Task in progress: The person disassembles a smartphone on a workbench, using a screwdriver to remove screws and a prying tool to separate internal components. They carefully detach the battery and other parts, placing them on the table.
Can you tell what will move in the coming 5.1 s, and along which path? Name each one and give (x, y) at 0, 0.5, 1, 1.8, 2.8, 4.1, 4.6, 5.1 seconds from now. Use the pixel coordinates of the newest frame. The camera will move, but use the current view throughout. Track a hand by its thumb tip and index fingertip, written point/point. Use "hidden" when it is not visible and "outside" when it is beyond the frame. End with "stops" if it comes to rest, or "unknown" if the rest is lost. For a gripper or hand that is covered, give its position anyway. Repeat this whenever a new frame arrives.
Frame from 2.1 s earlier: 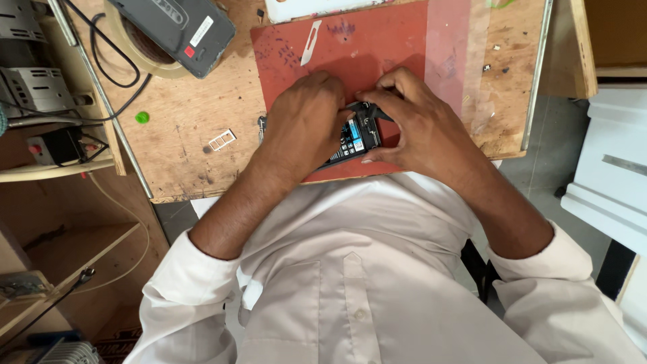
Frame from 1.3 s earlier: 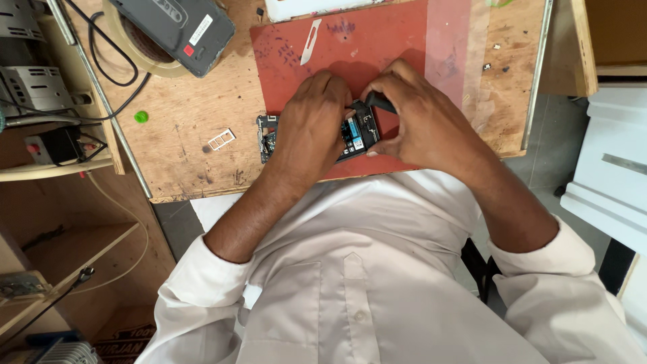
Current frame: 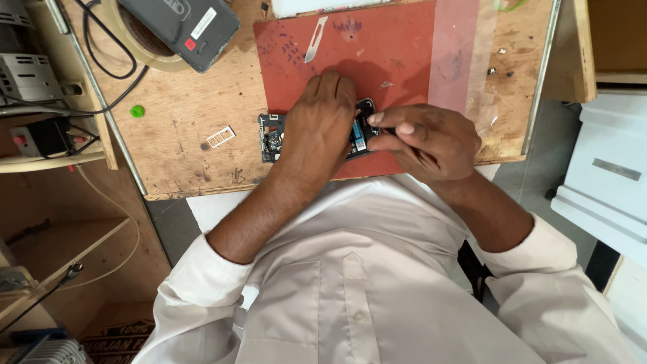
opened LG smartphone: (326, 134) (325, 134) (328, 137) (331, 140) (327, 138) (323, 149) (324, 140) (326, 139)
black and purple screwdriver: (389, 129) (387, 123) (414, 94) (452, 54) outside (380, 71) stops
small black speaker module: (369, 121) (371, 125) (373, 122) (371, 54) hidden hidden hidden hidden
black inner phone cover with foil: (273, 138) (274, 137) (276, 142) (317, 146) (310, 144) (324, 110) (317, 56) outside
left hand: (338, 118)/(345, 100) (347, 117)/(349, 100) (351, 113)/(352, 102) (345, 43)/(339, 43) (292, 139)/(290, 120) (325, 159)/(291, 99) (299, 183)/(263, 119) (298, 181)/(274, 131)
right hand: (372, 142)/(401, 121) (385, 129)/(389, 114) (397, 124)/(397, 115) (437, 63)/(443, 40) outside (328, 113)/(322, 80) unknown

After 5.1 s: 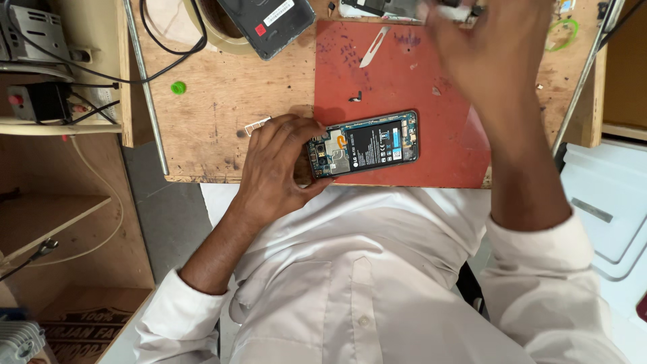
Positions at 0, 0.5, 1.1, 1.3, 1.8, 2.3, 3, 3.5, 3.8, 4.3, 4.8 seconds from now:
opened LG smartphone: (364, 145) (393, 113) (383, 110) (387, 110) (386, 109) (383, 112) (378, 111) (382, 112) stops
black inner phone cover with foil: (389, 7) (400, 17) (400, 17) (400, 17) (400, 17) (400, 17) hidden hidden hidden hidden hidden
left hand: (330, 182)/(321, 129) (356, 140)/(349, 62) (342, 91)/(398, 87) (341, 96)/(389, 88) (342, 93)/(393, 88) (335, 87)/(396, 86) (323, 84)/(399, 75) (329, 92)/(399, 76) (331, 97)/(396, 76) (336, 99)/(395, 78) (344, 107)/(395, 80)
right hand: (432, 22)/(449, 5) (407, 132)/(409, 109) (421, 102)/(430, 95) (397, 103)/(406, 99) (398, 108)/(397, 94) (417, 105)/(418, 104) (403, 160)/(404, 154) (393, 163)/(395, 156) (388, 166)/(393, 158) (389, 164)/(396, 158) (392, 160)/(396, 155)

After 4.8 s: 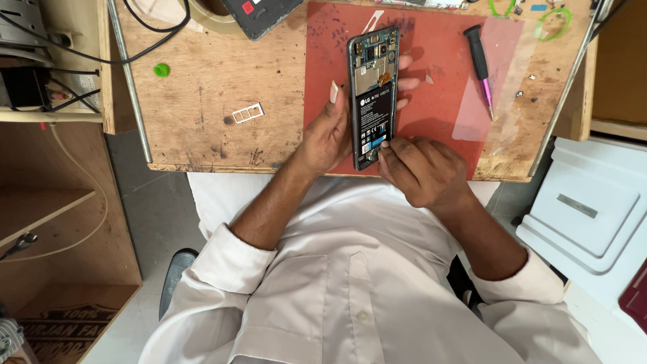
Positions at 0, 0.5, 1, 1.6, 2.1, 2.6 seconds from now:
left hand: (333, 91)/(387, 63) (334, 92)/(388, 65) (330, 81)/(390, 65) (326, 64)/(391, 54) (323, 64)/(391, 52) (326, 71)/(393, 63)
right hand: (383, 148)/(387, 142) (383, 149)/(386, 143) (381, 156)/(390, 132) (373, 143)/(381, 133) (396, 136)/(398, 125) (391, 155)/(395, 141)

